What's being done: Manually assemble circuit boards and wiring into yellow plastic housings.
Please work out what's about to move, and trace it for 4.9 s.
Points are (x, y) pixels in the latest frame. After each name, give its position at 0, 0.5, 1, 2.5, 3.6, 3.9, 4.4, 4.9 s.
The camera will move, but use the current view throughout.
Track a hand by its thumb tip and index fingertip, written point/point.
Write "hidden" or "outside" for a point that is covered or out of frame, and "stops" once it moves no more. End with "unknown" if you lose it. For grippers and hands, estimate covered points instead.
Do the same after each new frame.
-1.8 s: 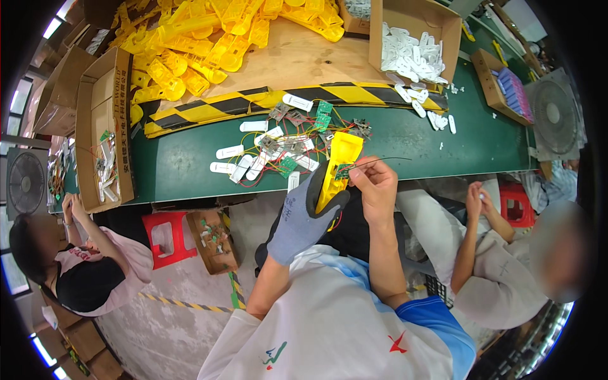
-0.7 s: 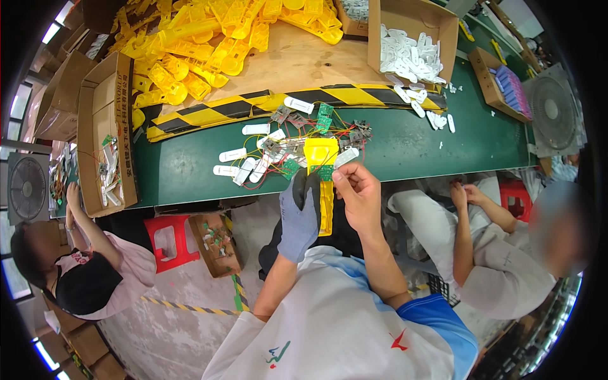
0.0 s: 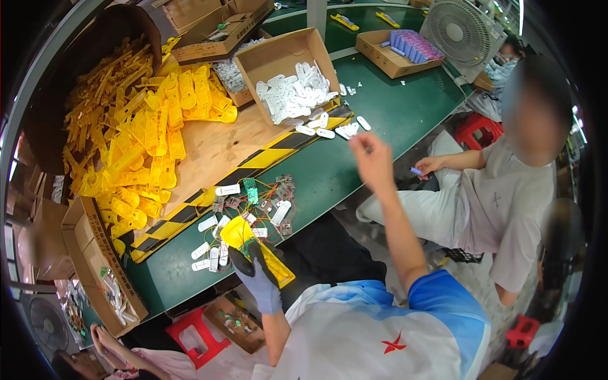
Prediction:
yellow plastic housing: (257, 251) (275, 237) (290, 223) (320, 216) (439, 139) stops
green circuit board with wires: (249, 246) (257, 237) (265, 227) (293, 225) (361, 106) hidden hidden hidden
small white oval plastic cover: (364, 123) (332, 150) (285, 218) hidden hidden hidden hidden hidden
green circuit board with wires: hidden hidden hidden hidden (284, 186) (284, 187) (274, 154) (295, 120)
left hand: (254, 245)/(243, 236) (265, 239)/(251, 221) (275, 228)/(263, 209) (307, 232)/(292, 210) (272, 237)/(255, 218) (271, 237)/(252, 220) (272, 237)/(249, 218) (273, 240)/(248, 224)
right hand: (351, 146)/(353, 146) (334, 158)/(334, 152) (290, 226)/(284, 216) (318, 243)/(303, 197) (301, 185)/(295, 178) (299, 186)/(295, 180) (284, 148)/(284, 142) (300, 119)/(300, 113)

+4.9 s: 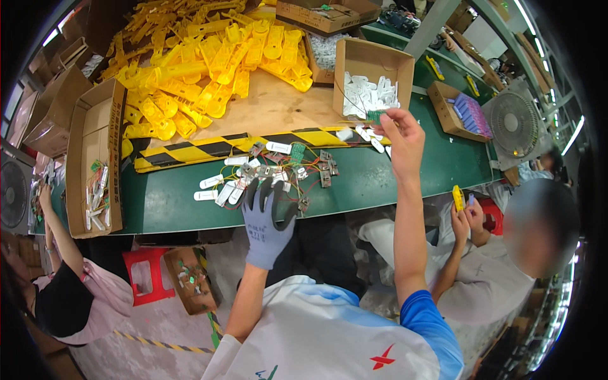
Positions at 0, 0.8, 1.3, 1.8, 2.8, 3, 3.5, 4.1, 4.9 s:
green circuit board with wires: (374, 117) (329, 207) (282, 202) (300, 204) (304, 188) (309, 195) (295, 195) (301, 188) (281, 194)
yellow plastic housing: hidden hidden hidden (236, 37) (273, 172) (273, 201) (281, 158) (277, 164) (249, 191)
left hand: (293, 212)/(280, 185) (339, 230)/(337, 187) (231, 70)/(217, 57) (227, 55)/(223, 47) (212, 166)/(232, 162) (217, 178)/(234, 176) (260, 199)/(271, 175) (257, 209)/(257, 183) (253, 220)/(241, 192)
right hand: (380, 118)/(380, 114) (338, 205)/(328, 195) (284, 206)/(274, 206) (307, 187)/(294, 193) (316, 190)/(313, 184) (314, 184)/(309, 175) (308, 204)/(303, 192) (313, 210)/(322, 215) (276, 194)/(269, 190)

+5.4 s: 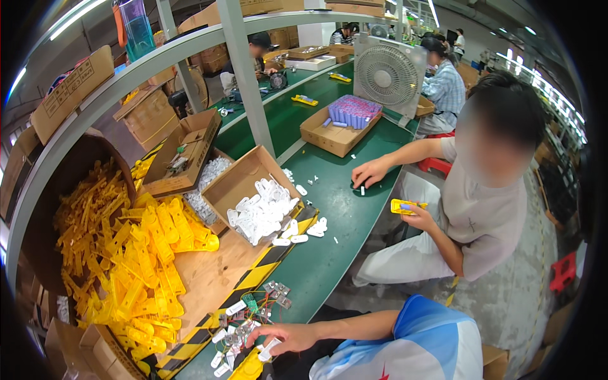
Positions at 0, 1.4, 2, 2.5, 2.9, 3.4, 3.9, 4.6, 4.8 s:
green circuit board with wires: (268, 351) (269, 349) (268, 351) (265, 356) (266, 353) (280, 339) (275, 351) (268, 335) (283, 354)
yellow plastic housing: (249, 367) (262, 359) (234, 363) (246, 377) outside outside (187, 374) (214, 356) (210, 360)
left hand: (262, 369)/(238, 362) (246, 337)/(226, 328) (231, 344)/(211, 337) (234, 350)/(215, 345) (230, 359)/(211, 355) (212, 368)/(190, 371) (196, 370)/(180, 369) (227, 357)/(208, 352) (217, 357)/(206, 354)
right hand: (272, 355)/(250, 347) (257, 354)/(243, 354) (259, 346)/(251, 352) (266, 366)/(257, 361) (262, 364)/(256, 358) (277, 354)/(269, 346) (284, 354)/(268, 345) (269, 338)/(265, 330) (289, 355)/(281, 347)

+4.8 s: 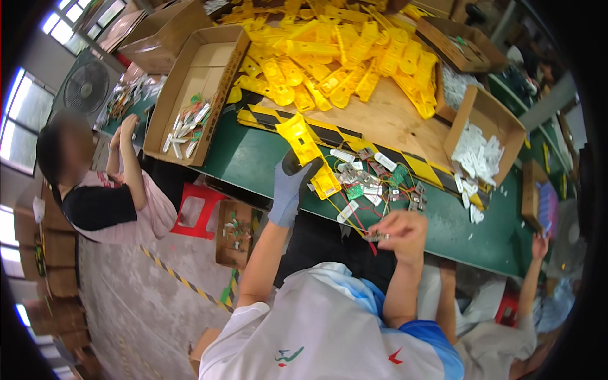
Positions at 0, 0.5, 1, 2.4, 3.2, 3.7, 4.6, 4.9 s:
green circuit board with wires: (376, 237) (384, 197) (369, 169) (381, 186) (382, 196) (384, 197) (380, 199) (378, 198)
yellow plastic housing: (309, 157) (353, 175) (361, 182) (374, 194) (378, 205) (380, 209) stops
left hand: (318, 163)/(312, 149) (356, 188)/(353, 168) (365, 195)/(363, 171) (369, 189)/(370, 182) (371, 199)/(371, 195) (375, 200)/(377, 198) (372, 203)/(371, 193) (370, 200)/(368, 193)
right hand: (377, 244)/(385, 232) (383, 204)/(390, 196) (374, 174)/(379, 173) (388, 189)/(390, 183) (391, 201)/(396, 193) (394, 204)/(398, 199) (390, 205)/(390, 208) (387, 206)/(388, 210)

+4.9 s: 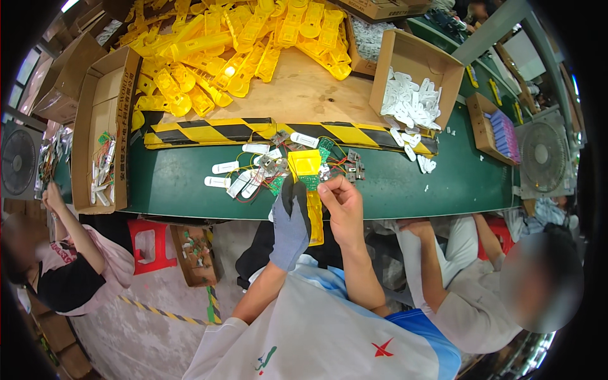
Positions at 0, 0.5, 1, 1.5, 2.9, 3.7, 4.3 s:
green circuit board with wires: (309, 182) (312, 182) (309, 186) (313, 184) (323, 179) (319, 179) (342, 183)
yellow plastic housing: (311, 197) (311, 194) (310, 198) (315, 198) (320, 189) (319, 188) (339, 187)
small white oval plastic cover: (409, 152) (409, 152) (409, 152) (401, 165) (332, 183) (327, 182) hidden
left hand: (300, 187)/(297, 179) (300, 193)/(298, 179) (308, 196)/(301, 175) (314, 188)/(300, 163) (322, 189)/(319, 169) (318, 190)/(318, 177) (296, 200)/(296, 177)
right hand: (321, 188)/(323, 192) (324, 188)/(324, 190) (422, 158)/(422, 155) (401, 169)/(401, 167) (329, 197)/(332, 172) (326, 195)/(328, 177) (319, 221)/(350, 164)

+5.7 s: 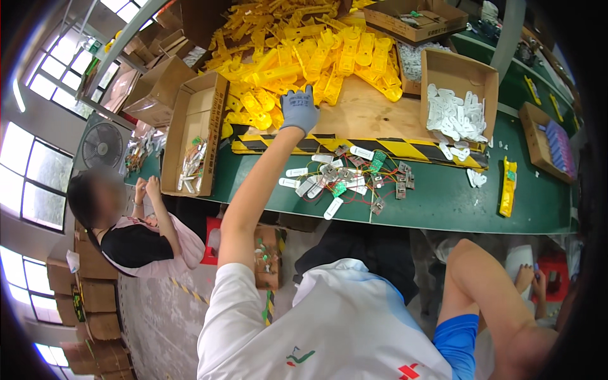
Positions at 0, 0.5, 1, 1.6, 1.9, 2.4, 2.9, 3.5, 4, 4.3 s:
yellow plastic housing: hidden (269, 82) (298, 255) (326, 269) (321, 248) (357, 226) (370, 193) (363, 216) (342, 240) (298, 238)
green circuit board with wires: (405, 171) (405, 171) (405, 171) (405, 171) (403, 172) (419, 128) (416, 185) (401, 197) (368, 225) (329, 221)
left hand: (317, 103)/(309, 90) (278, 82)/(263, 63) (282, 240)/(290, 227) (338, 285)/(340, 268) (338, 263)/(342, 244) (370, 238)/(389, 225) (375, 193)/(399, 174) (384, 239)/(377, 213) (366, 261)/(358, 237) (322, 252)/(312, 225)

